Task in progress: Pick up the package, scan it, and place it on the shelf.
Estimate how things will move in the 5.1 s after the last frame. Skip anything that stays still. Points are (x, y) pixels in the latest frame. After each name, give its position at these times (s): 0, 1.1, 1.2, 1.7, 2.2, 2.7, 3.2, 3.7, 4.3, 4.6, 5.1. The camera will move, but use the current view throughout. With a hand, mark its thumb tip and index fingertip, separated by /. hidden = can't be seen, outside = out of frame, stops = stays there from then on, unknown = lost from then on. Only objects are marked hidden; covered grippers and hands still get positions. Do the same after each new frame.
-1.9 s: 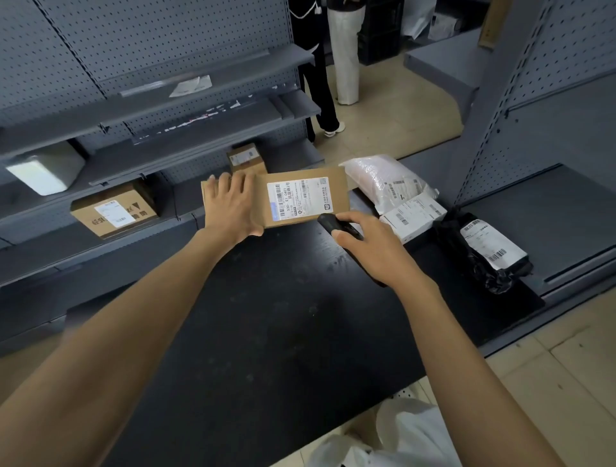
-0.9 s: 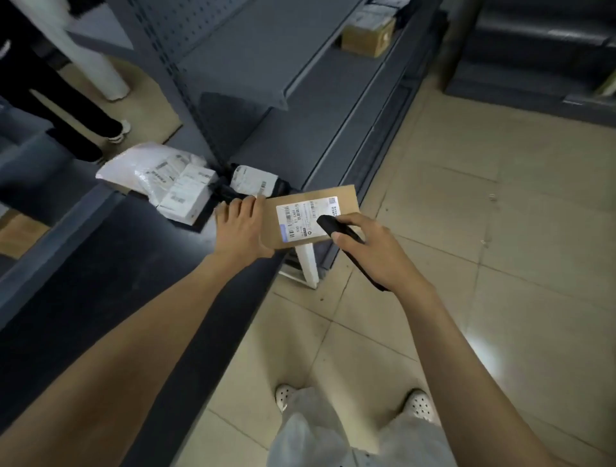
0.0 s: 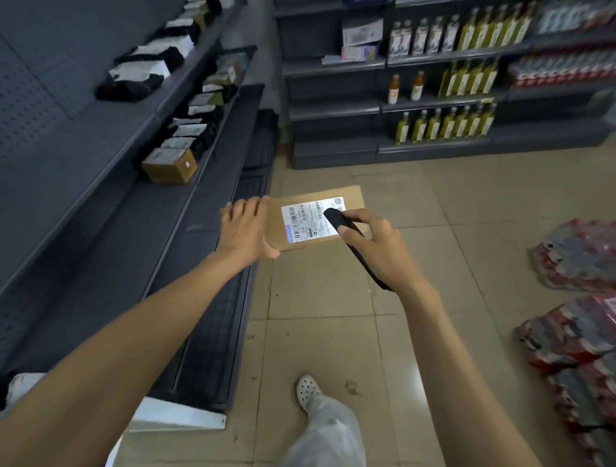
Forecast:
long brown cardboard box: (296, 221) (103, 77) (98, 88) (110, 96) (123, 84) (131, 76) (131, 76) hidden hidden hidden hidden
black handheld barcode scanner: (343, 224) (149, 57) (143, 56) (137, 52) (139, 47) (161, 40) (210, 83) (228, 153) (175, 288) (6, 403) outside
left hand: (278, 256)/(265, 197) (113, 100)/(54, 67) (108, 107)/(47, 76) (121, 91)/(84, 93) (127, 67)/(95, 75) (144, 66)/(125, 71) (210, 121)/(184, 113) (252, 202)/(228, 203) (198, 358)/(160, 378) outside outside
right hand: (342, 226)/(341, 214) (151, 56)/(144, 55) (146, 56)/(137, 55) (138, 50)/(127, 51) (141, 44)/(134, 45) (165, 38)/(155, 39) (214, 80)/(199, 84) (234, 147)/(221, 159) (180, 281)/(163, 299) (8, 401)/outside outside

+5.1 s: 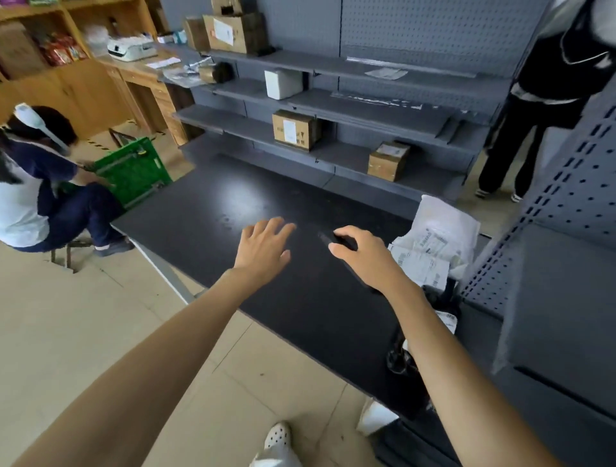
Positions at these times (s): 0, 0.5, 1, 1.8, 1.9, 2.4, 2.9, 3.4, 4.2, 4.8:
small white box: (420, 267) (420, 267) (415, 261) (356, 242) (340, 223) (298, 128) (287, 109) (302, 162) outside hidden
black handheld barcode scanner: (342, 242) (367, 230) (421, 259) (373, 239) (352, 224) (279, 136) (265, 123) (291, 184) outside hidden
left hand: (288, 250)/(291, 224) (330, 221)/(344, 207) (391, 270)/(411, 245) (333, 252)/(354, 225) (318, 234)/(339, 206) (280, 151)/(297, 109) (274, 136)/(286, 91) (287, 183)/(305, 147) outside unknown
right hand: (332, 244)/(335, 229) (358, 227)/(365, 225) (416, 255)/(424, 258) (368, 235)/(380, 238) (347, 221)/(361, 222) (273, 136)/(289, 129) (261, 126)/(268, 127) (280, 182)/(297, 180) outside unknown

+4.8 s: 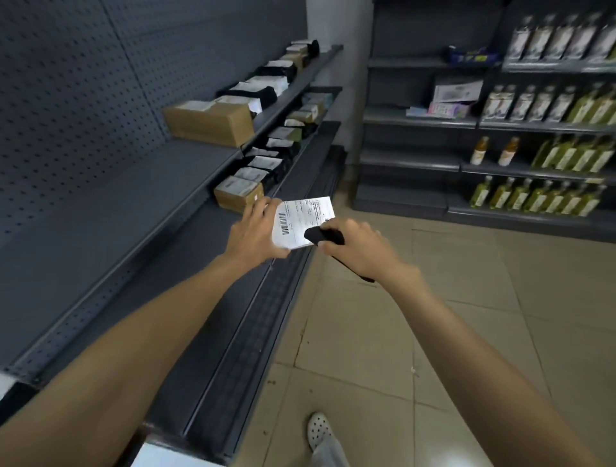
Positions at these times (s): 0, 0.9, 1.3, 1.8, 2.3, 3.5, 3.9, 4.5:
small white box: (299, 221) (167, 157) (174, 155) (196, 142) stops
black handheld barcode scanner: (322, 236) (200, 125) (203, 109) (223, 100) (176, 160) outside outside outside
left hand: (287, 257)/(278, 205) (178, 164)/(145, 139) (193, 146)/(163, 150) (217, 147)/(191, 139) (172, 217)/(141, 209) outside outside outside
right hand: (320, 243)/(319, 230) (202, 127)/(194, 122) (206, 109)/(196, 106) (226, 100)/(214, 96) (183, 159)/(165, 160) outside outside outside

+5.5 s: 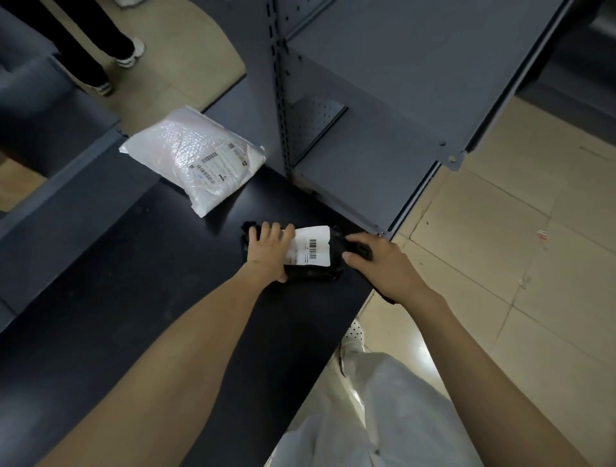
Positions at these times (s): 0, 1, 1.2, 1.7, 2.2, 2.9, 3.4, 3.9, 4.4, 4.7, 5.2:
black plastic parcel with white label: (296, 250) outside outside outside (245, 222) (599, 235) outside (576, 96) (484, 90) (470, 92) (455, 68)
black handheld barcode scanner: (354, 249) outside outside (96, 240) (319, 262) outside outside outside (602, 23) (579, 32) (559, 10)
left hand: (281, 280)/(288, 225) outside outside (30, 270)/outside (249, 273)/(222, 201) (600, 279)/outside outside (592, 117)/(597, 59) (535, 98)/(502, 67) (520, 88)/(484, 72) (497, 42)/(461, 53)
right hand: (343, 253)/(343, 237) outside outside (91, 251)/(84, 218) (317, 272)/(310, 245) outside outside outside (613, 21)/(586, 24) (589, 31)/(565, 37) (567, 8)/(547, 15)

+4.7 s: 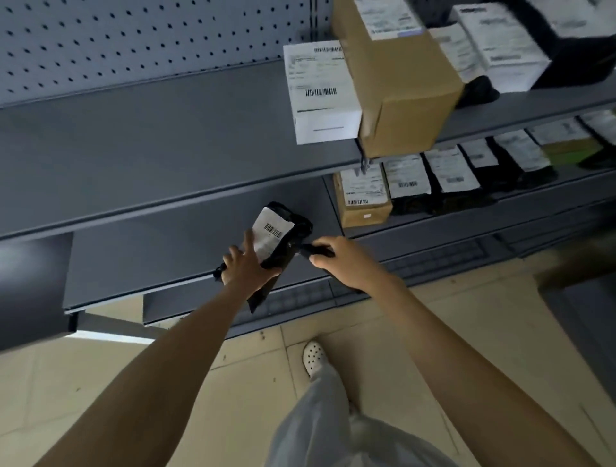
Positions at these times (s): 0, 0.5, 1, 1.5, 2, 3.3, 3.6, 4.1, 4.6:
black plastic parcel with white label: (269, 243) (311, 209) stops
black handheld barcode scanner: (315, 251) (354, 217) (346, 224) (236, 374) outside outside outside outside outside
left hand: (281, 270)/(248, 230) (324, 213)/(289, 202) (308, 256)/(282, 234) (190, 419)/(164, 410) outside outside outside outside (13, 177)/(34, 190)
right hand: (310, 256)/(310, 248) (349, 220)/(349, 215) (345, 229)/(335, 219) (237, 389)/(218, 376) outside outside outside outside outside

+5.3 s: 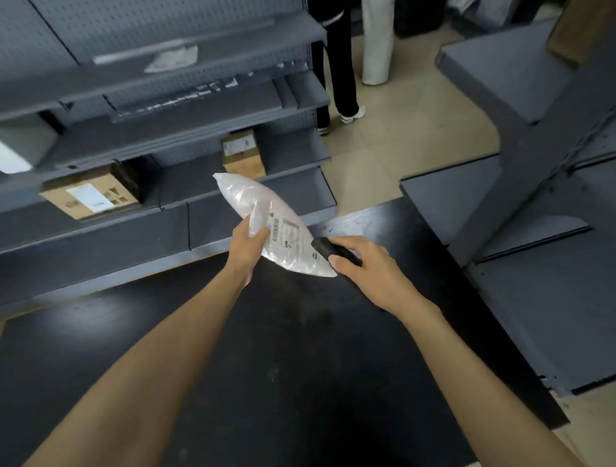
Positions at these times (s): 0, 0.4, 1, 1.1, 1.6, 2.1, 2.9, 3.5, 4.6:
white padded mailer: (274, 226) (218, 229) (221, 241) (234, 241) (286, 258) (319, 279) outside outside outside
black handheld barcode scanner: (332, 251) (270, 288) (289, 336) (304, 340) (361, 371) (394, 404) outside hidden outside
left hand: (266, 230)/(268, 218) (200, 241)/(205, 219) (204, 248)/(207, 226) (216, 250)/(219, 224) (271, 263)/(273, 240) (300, 289)/(305, 258) outside outside outside
right hand: (332, 257)/(329, 236) (271, 300)/(265, 266) (287, 350)/(282, 306) (303, 353)/(297, 310) (362, 388)/(353, 347) (396, 424)/(386, 373) outside unknown

